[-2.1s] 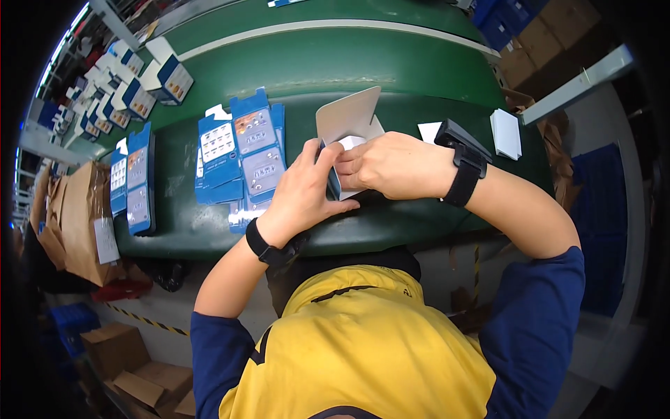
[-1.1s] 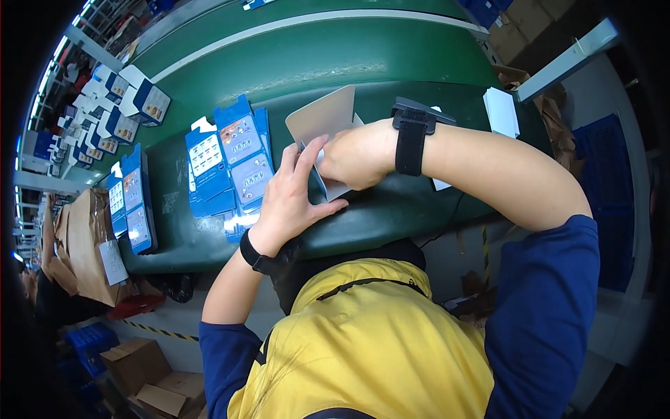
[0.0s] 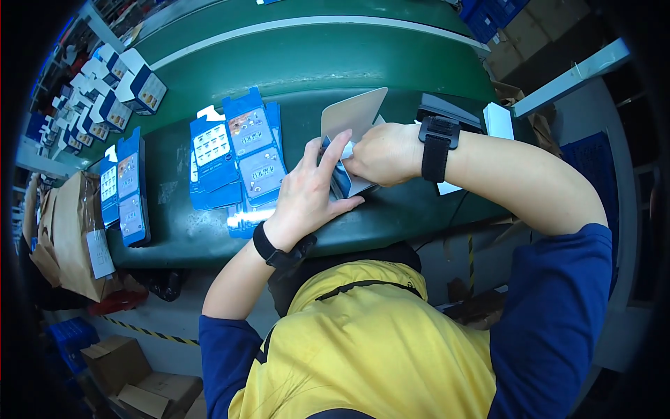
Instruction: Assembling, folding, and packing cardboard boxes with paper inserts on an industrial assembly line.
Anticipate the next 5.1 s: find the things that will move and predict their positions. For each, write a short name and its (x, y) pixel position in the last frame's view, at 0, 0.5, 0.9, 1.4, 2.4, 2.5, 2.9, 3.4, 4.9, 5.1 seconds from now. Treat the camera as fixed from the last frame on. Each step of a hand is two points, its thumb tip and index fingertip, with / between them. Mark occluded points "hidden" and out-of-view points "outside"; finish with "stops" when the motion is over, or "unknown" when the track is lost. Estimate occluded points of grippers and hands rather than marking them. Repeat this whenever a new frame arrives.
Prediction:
blue cardboard box: (351, 155) (342, 152) (356, 140) (320, 128) (233, 10) stops
white paper insert: (349, 159) (357, 172) (356, 173) (345, 168) hidden hidden hidden hidden hidden hidden
blue cardboard box: (239, 153) (239, 153) (239, 153) (239, 153) (241, 149) (240, 148) (263, 147) (253, 172) (359, 192) (358, 201)
left hand: (354, 199)/(349, 131) (352, 202)/(344, 130) (352, 202)/(339, 126) (338, 203)/(308, 114) (236, 175)/(194, 142) (235, 172)/(190, 141) (239, 131)/(200, 123) (210, 141)/(198, 138) (350, 228)/(332, 187) (350, 228)/(346, 201)
right hand: (372, 172)/(366, 169) (371, 165)/(359, 166) (380, 167)/(371, 168) (370, 199)/(377, 119) (263, 154)/(276, 119) (267, 152)/(281, 116) (280, 148)/(307, 101) (292, 227)/(291, 151) (373, 187)/(379, 108) (397, 195)/(386, 105)

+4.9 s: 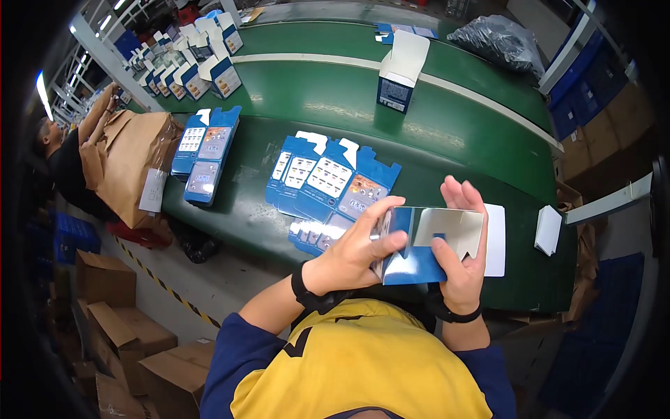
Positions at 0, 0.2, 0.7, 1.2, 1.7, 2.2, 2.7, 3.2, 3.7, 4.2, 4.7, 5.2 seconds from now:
blue cardboard box: (427, 244) (424, 251) (405, 255) (401, 266) (414, 266) (392, 264) (387, 270) (401, 294) (396, 176) (427, 92) (410, 83) (410, 83)
blue cardboard box: (343, 194) (343, 194) (343, 194) (343, 194) (343, 194) (343, 194) (343, 194) (343, 194) (343, 194) (347, 198) (366, 194) (414, 223)
left hand: (404, 270)/(414, 233) (404, 270)/(415, 247) (403, 287)/(410, 237) (400, 305)/(416, 236) (400, 296)/(397, 254) (397, 323)/(343, 190) (395, 300)/(361, 186) (395, 330)/(418, 212) (358, 208)/(379, 204) (334, 206)/(311, 164) (334, 185)/(320, 163) (369, 286)/(392, 203)
right hand: (438, 244)/(464, 186) (455, 256)/(470, 186) (412, 263)/(422, 221) (425, 240)/(415, 217) (447, 226)/(433, 211) (497, 227)/(479, 201) (489, 277)/(444, 235) (473, 323)/(449, 245) (432, 182)/(418, 157) (422, 122)/(458, 103) (385, 219)/(387, 200) (379, 271)/(446, 181)

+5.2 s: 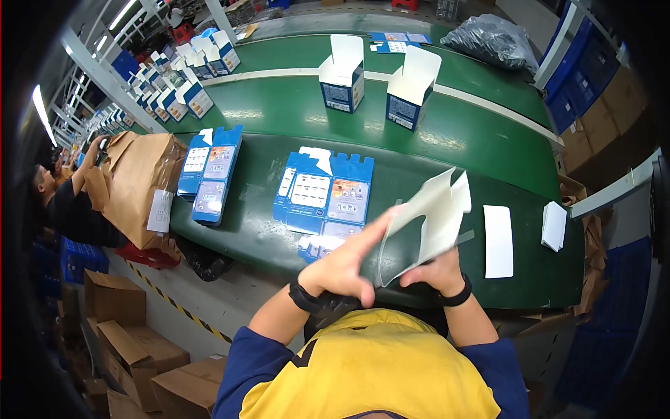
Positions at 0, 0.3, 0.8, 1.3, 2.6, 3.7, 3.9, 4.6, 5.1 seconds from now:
blue cardboard box: (421, 230) (416, 252) (423, 258) (411, 261) (420, 269) (379, 97) stops
blue cardboard box: (328, 203) (328, 203) (328, 203) (328, 203) (328, 203) (327, 206) (328, 206) (353, 228) (427, 260)
left hand: (381, 295)/(398, 213) (391, 272)/(389, 211) (394, 276)/(409, 260) (397, 281)/(405, 254) (404, 312)/(406, 218) (324, 219)/(296, 187) (324, 214)/(293, 182) (328, 201)/(336, 174) (387, 265)/(394, 205)
right hand: (390, 281)/(449, 187) (403, 306)/(463, 190) (426, 270)/(447, 199) (416, 290)/(415, 252) (465, 209)/(432, 197) (402, 142)/(418, 119) (363, 198)/(374, 178) (356, 289)/(376, 220) (425, 312)/(461, 188)

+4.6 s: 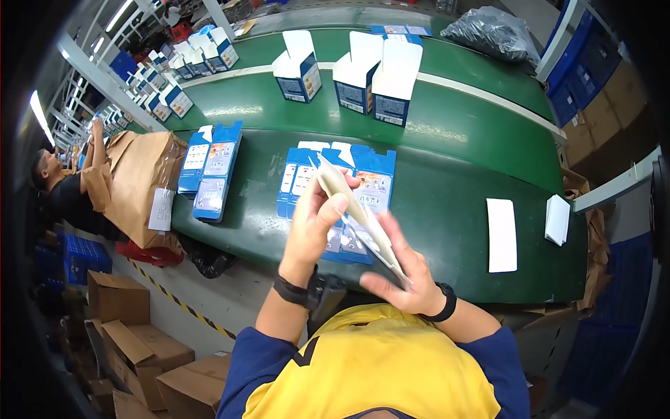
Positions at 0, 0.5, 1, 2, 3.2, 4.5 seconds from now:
blue cardboard box: (359, 222) (438, 255) (434, 253) (418, 255) (439, 237) (389, 88)
blue cardboard box: (351, 195) (351, 195) (351, 195) (351, 195) (351, 195) (353, 233)
left hand: (334, 195)/(341, 167) (393, 260)/(401, 199) (398, 272)/(415, 268) (401, 278)/(417, 242) (409, 275)/(422, 263) (327, 201)/(327, 163)
right hand: (362, 284)/(382, 214) (432, 307)/(468, 182) (423, 262)/(459, 188) (406, 262)/(412, 212) (483, 218)/(456, 169) (375, 263)/(367, 237)

